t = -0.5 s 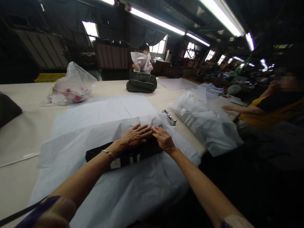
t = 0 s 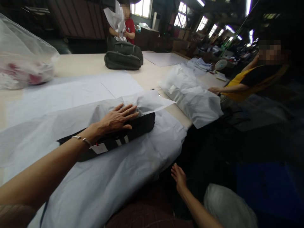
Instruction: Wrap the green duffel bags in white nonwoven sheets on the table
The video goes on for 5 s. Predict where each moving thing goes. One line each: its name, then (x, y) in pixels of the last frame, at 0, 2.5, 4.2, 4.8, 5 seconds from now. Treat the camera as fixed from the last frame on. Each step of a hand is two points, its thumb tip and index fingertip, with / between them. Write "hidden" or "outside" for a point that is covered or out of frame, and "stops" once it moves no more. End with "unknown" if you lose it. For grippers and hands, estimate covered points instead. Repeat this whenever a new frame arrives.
green duffel bag with white stripes: (112, 134) (112, 137) (106, 133) stops
white nonwoven sheet: (105, 168) (124, 146) (110, 134) (79, 132) (91, 129)
left hand: (131, 126)/(138, 114) (129, 124)/(137, 117) (46, 213)/(20, 207) outside (11, 136)/(14, 146)
right hand: (175, 164)/(173, 165) (146, 96)/(149, 99) (132, 91)/(132, 93) stops

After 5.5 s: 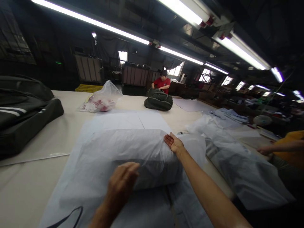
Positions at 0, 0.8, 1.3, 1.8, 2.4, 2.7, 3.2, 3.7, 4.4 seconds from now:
white nonwoven sheet: (131, 153) (130, 158) (131, 157) (128, 156) (141, 156) (150, 156) (155, 157) (159, 158) (158, 152)
left hand: (133, 173)/(136, 165) (162, 150)/(161, 142) (160, 150)/(159, 139) (165, 148)/(165, 137) (165, 146)/(162, 140) (166, 146)/(161, 140) (167, 146)/(162, 140) (167, 148)/(165, 143) (165, 149)/(162, 143)
right hand: (169, 134)/(169, 135) (169, 133)/(168, 135) (159, 141)/(156, 138) (162, 135)/(161, 132) (202, 178)/(204, 167) (200, 168)/(195, 170) (216, 154)/(211, 155) (165, 140)/(159, 139) (191, 136)/(192, 139)

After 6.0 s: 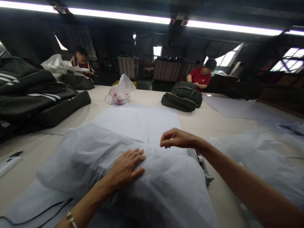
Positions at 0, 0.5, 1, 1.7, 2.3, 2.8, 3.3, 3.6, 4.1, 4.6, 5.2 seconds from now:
white nonwoven sheet: (121, 176) (119, 170) (123, 160) (129, 158) (120, 171) (95, 171) (104, 172) (101, 172) (98, 167) (99, 161) (94, 166)
piece of clear tape: (161, 148) (148, 152) (145, 150) (146, 148) hidden hidden hidden hidden hidden hidden hidden
left hand: (143, 170)/(146, 158) (144, 173)/(146, 159) (142, 175)/(146, 157) (139, 180)/(145, 159) (144, 171)/(146, 158) (129, 159)/(133, 157) unknown
right hand: (163, 145)/(163, 147) (147, 154)/(148, 152) (148, 155)/(148, 150) (146, 152)/(149, 147) (147, 132)/(147, 130) (121, 152)/(128, 142) (117, 160)/(124, 149) (118, 161)/(125, 148) (122, 163)/(125, 149) (124, 164)/(125, 147) (79, 158)/(88, 144)

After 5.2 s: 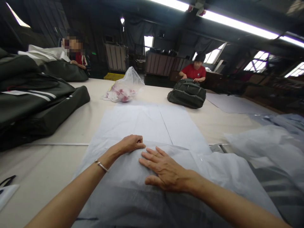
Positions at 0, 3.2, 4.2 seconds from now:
white nonwoven sheet: (157, 187) (187, 180) (162, 178)
left hand: (143, 145)/(140, 145) (156, 160)/(150, 153) (155, 163)/(144, 147)
right hand: (147, 183)/(140, 160) (239, 158)/(247, 164) (151, 155)/(143, 147)

